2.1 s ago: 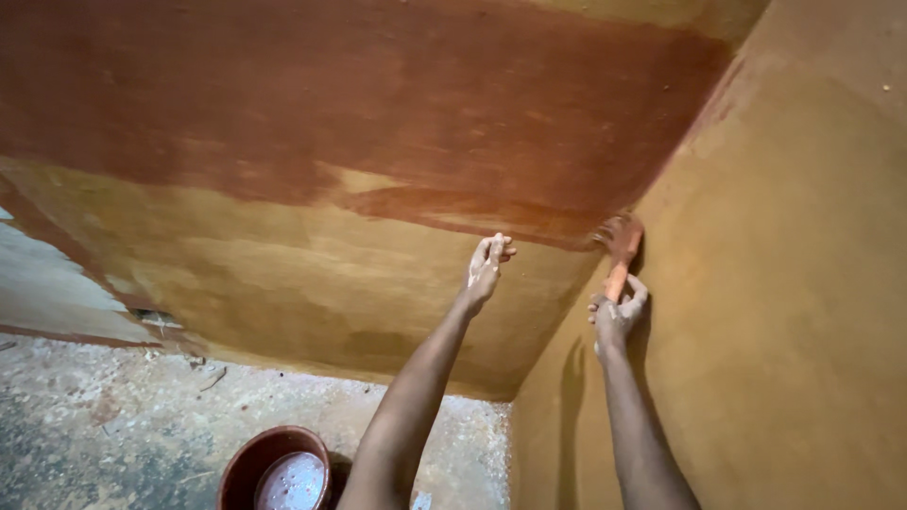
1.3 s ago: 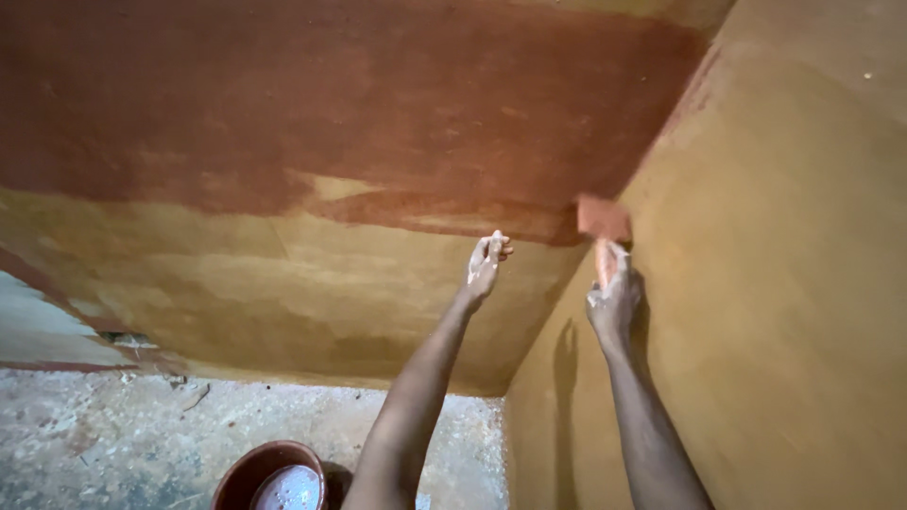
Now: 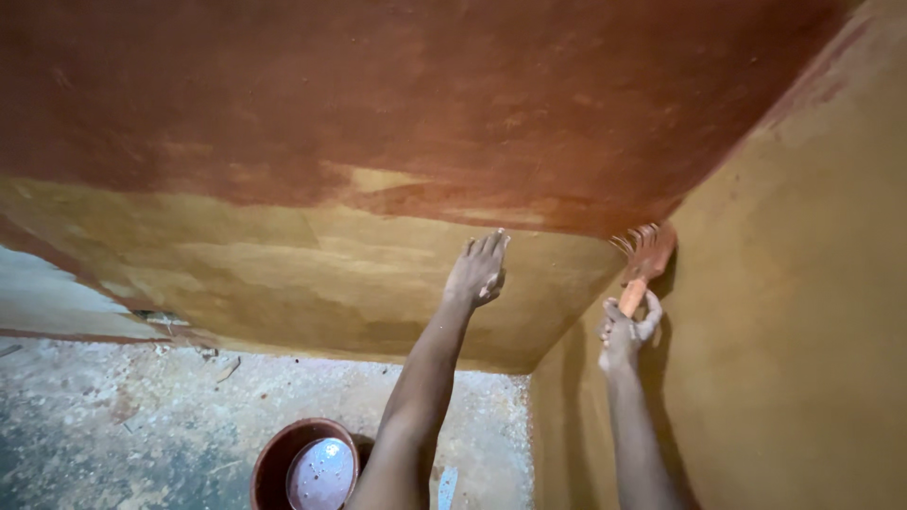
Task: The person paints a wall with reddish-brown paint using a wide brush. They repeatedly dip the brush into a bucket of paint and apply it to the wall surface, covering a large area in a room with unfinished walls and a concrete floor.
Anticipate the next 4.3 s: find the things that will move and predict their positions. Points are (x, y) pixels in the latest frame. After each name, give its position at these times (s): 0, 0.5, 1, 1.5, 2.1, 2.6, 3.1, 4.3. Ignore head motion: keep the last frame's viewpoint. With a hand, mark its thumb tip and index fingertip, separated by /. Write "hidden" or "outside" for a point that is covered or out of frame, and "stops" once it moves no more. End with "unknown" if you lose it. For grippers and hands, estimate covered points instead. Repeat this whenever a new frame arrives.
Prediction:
wide paintbrush with orange handle: (642, 275) (634, 277) (527, 268) (512, 250) (533, 247) (653, 258) (624, 251) (540, 257)
left hand: (500, 271)/(502, 236) (485, 261)/(476, 240) (453, 259)/(447, 235) (409, 246)/(402, 226) (410, 247)/(408, 233) (417, 253)/(416, 242) (499, 250)/(499, 238) (416, 214)/(418, 209)
right hand: (605, 303)/(642, 290) (605, 316)/(640, 294) (524, 323)/(541, 285) (502, 300)/(526, 265) (510, 286)/(542, 262) (618, 282)/(657, 277) (613, 297)/(635, 269) (533, 306)/(555, 275)

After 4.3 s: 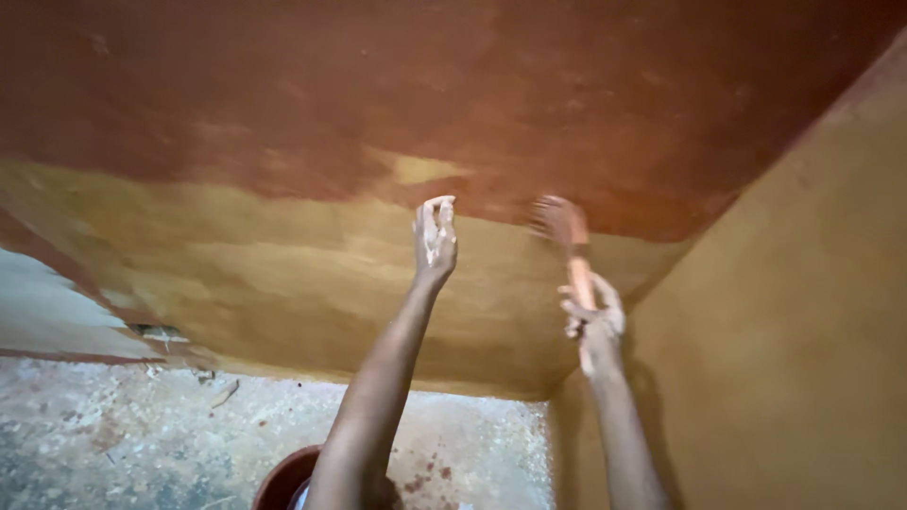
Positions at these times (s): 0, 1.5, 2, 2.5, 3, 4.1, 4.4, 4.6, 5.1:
wide paintbrush with orange handle: (574, 252) (560, 238) (505, 224) (390, 217) (365, 223) (451, 225) (399, 217) (506, 226) (419, 207)
left hand: (447, 205)/(448, 201) (384, 201)/(393, 203) (366, 205)/(375, 205) (347, 200)/(353, 197) (316, 196)/(320, 194) (306, 201)/(306, 195) stops
right hand: (567, 303)/(589, 271) (530, 271)/(562, 256) (486, 264)/(514, 245) (399, 272)/(418, 238) (363, 272)/(385, 239) (415, 252)/(453, 239) (407, 265)/(424, 234) (475, 252)/(514, 245) (409, 248)/(437, 228)

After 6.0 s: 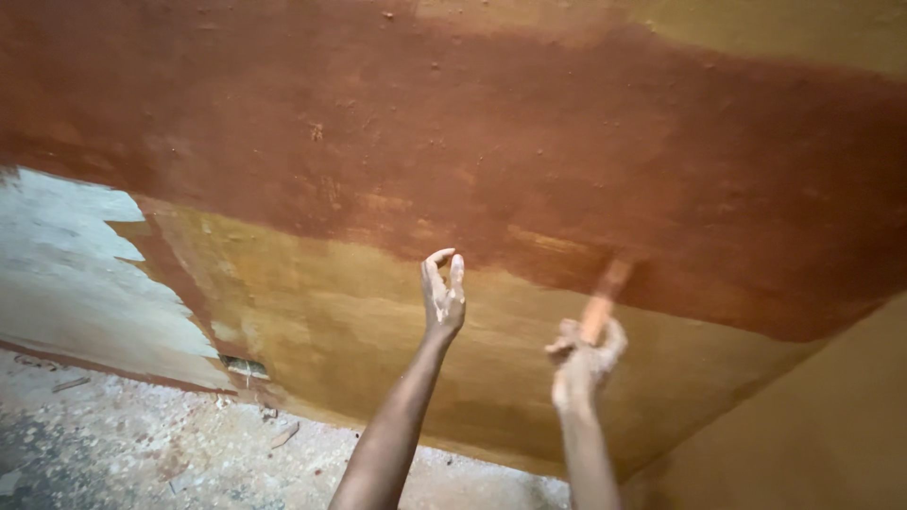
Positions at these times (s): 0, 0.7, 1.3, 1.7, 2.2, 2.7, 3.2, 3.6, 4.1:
wide paintbrush with orange handle: (605, 297) (531, 277) (533, 268) (612, 290) (626, 300) (620, 332) (703, 364) (770, 387) (729, 367)
left hand: (459, 260)/(448, 252) (454, 261)/(438, 250) (448, 264)/(435, 251) (455, 264)/(442, 254) (497, 276)/(485, 263) (543, 303)/(571, 267) (588, 290)/(650, 262) (588, 291)/(649, 268) (588, 292)/(645, 273)
right hand: (572, 325)/(606, 315) (514, 316)/(539, 295) (510, 310)/(540, 285) (575, 320)/(612, 309) (615, 343)/(639, 322) (628, 395)/(642, 354) (685, 408)/(714, 375) (736, 405)/(779, 389) (705, 403)/(739, 373)

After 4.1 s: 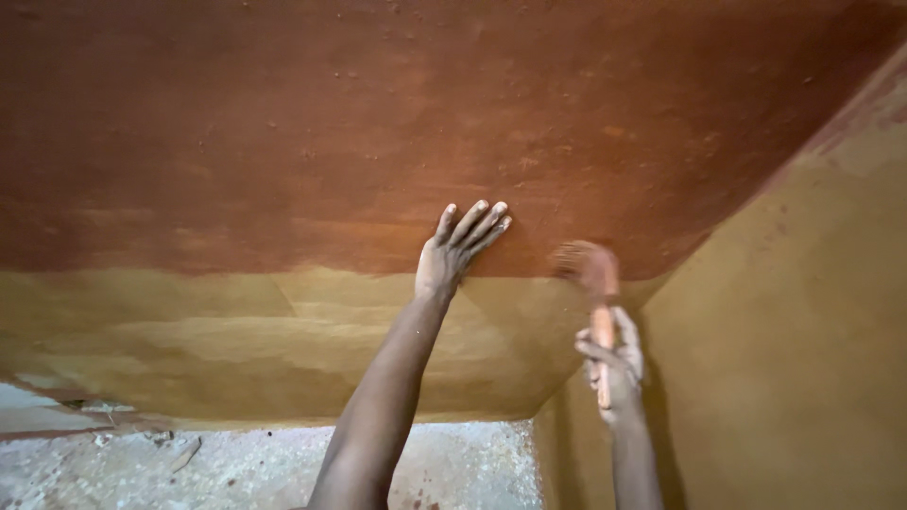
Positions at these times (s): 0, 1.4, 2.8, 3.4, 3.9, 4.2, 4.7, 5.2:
wide paintbrush with orange handle: (601, 302) (607, 322) (720, 282) (729, 271) (686, 312) (745, 255) (732, 248) (530, 326)
left hand: (459, 248)/(508, 219) (467, 240)/(520, 221) (465, 241)/(513, 208) (564, 305)/(587, 262) (553, 305)/(580, 266) (555, 315)/(587, 278) (528, 303)/(553, 261) (428, 301)/(448, 263)
right hand: (579, 345)/(613, 304) (568, 342)/(617, 319) (686, 327)/(732, 295) (715, 319)/(742, 275) (688, 348)/(692, 305) (723, 307)/(752, 265) (713, 306)/(749, 260) (549, 354)/(543, 313)

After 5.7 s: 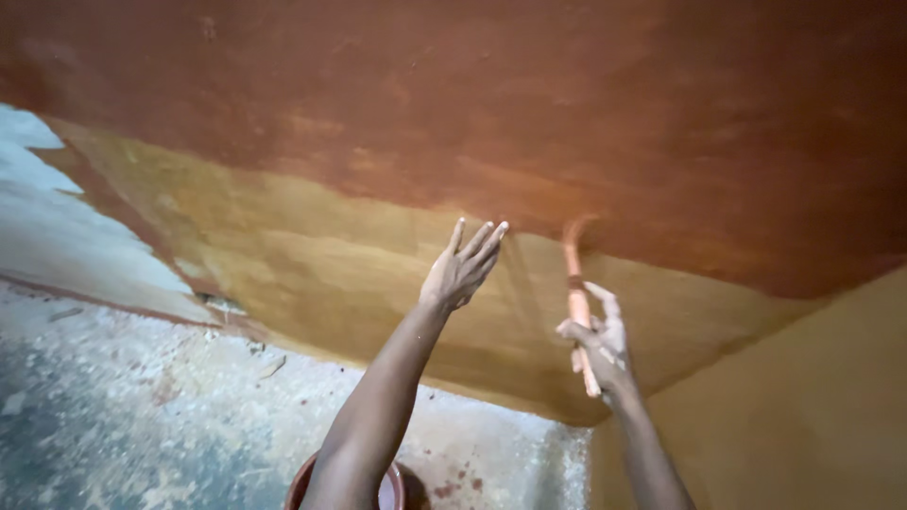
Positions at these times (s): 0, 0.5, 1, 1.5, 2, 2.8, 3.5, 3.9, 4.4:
wide paintbrush with orange handle: (575, 288) (628, 283) (434, 341) (438, 408) (386, 448) (374, 491) (359, 491) (358, 485) (335, 480)
reddish-brown paint bucket: (371, 487) (371, 487) (371, 487) (371, 487) (371, 487) (371, 487) (371, 487) (371, 487) (292, 496)
left hand: (468, 282)/(496, 242) (395, 296)/(395, 286) (268, 344)/(271, 336) (295, 417)/(293, 402) (328, 431)/(331, 440) (313, 423)/(331, 433) (308, 423)/(319, 440) (314, 426)/(322, 443) (323, 430)/(320, 444)
right hand: (568, 332)/(592, 289) (597, 313)/(635, 290) (425, 379)/(445, 355) (426, 438)/(443, 419) (380, 480)/(391, 463) (386, 503)/(390, 485) (375, 477)/(373, 469) (375, 489)/(371, 467) (341, 474)/(353, 474)

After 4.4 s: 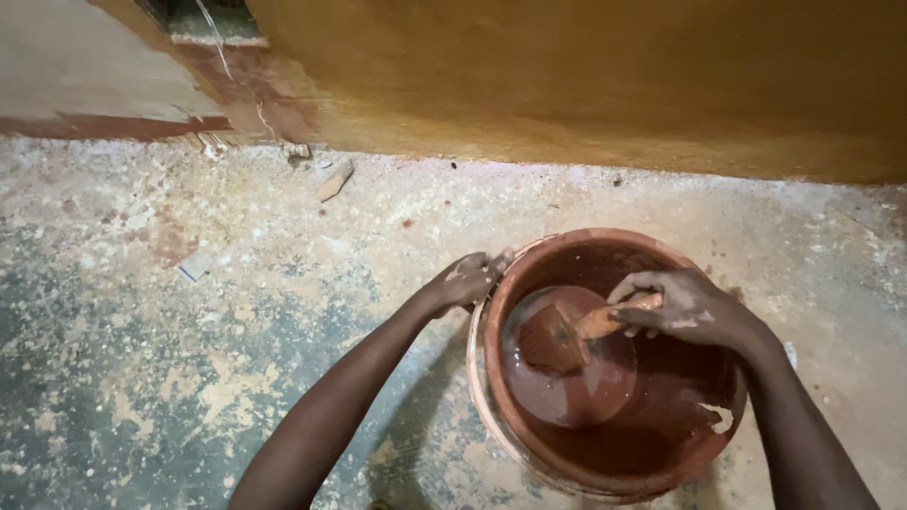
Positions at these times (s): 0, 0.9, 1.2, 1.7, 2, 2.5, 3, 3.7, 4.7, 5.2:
wide paintbrush with orange handle: (585, 329) (504, 317) (429, 306) (287, 273) (304, 281) (322, 286) (300, 244) (366, 181) (368, 191) (474, 142)
reddish-brown paint bucket: (612, 363) (544, 328) (424, 306) (288, 282) (278, 271) (211, 279) stops
left hand: (512, 249)/(495, 283) (444, 251)/(445, 269) (316, 218)/(320, 269) (171, 224)/(218, 267) (187, 223)/(189, 248) (189, 212)/(177, 204) (254, 223)/(231, 191) (287, 223)/(272, 190) (265, 205)/(272, 182) (241, 206)/(240, 175)
right hand: (606, 314)/(615, 312) (519, 305)/(523, 293) (428, 295)/(431, 280) (287, 270)/(300, 260) (309, 278)/(308, 263) (335, 274)/(337, 272) (317, 187)/(331, 199) (387, 96)/(409, 121) (389, 94)/(407, 125) (540, 51)/(532, 97)

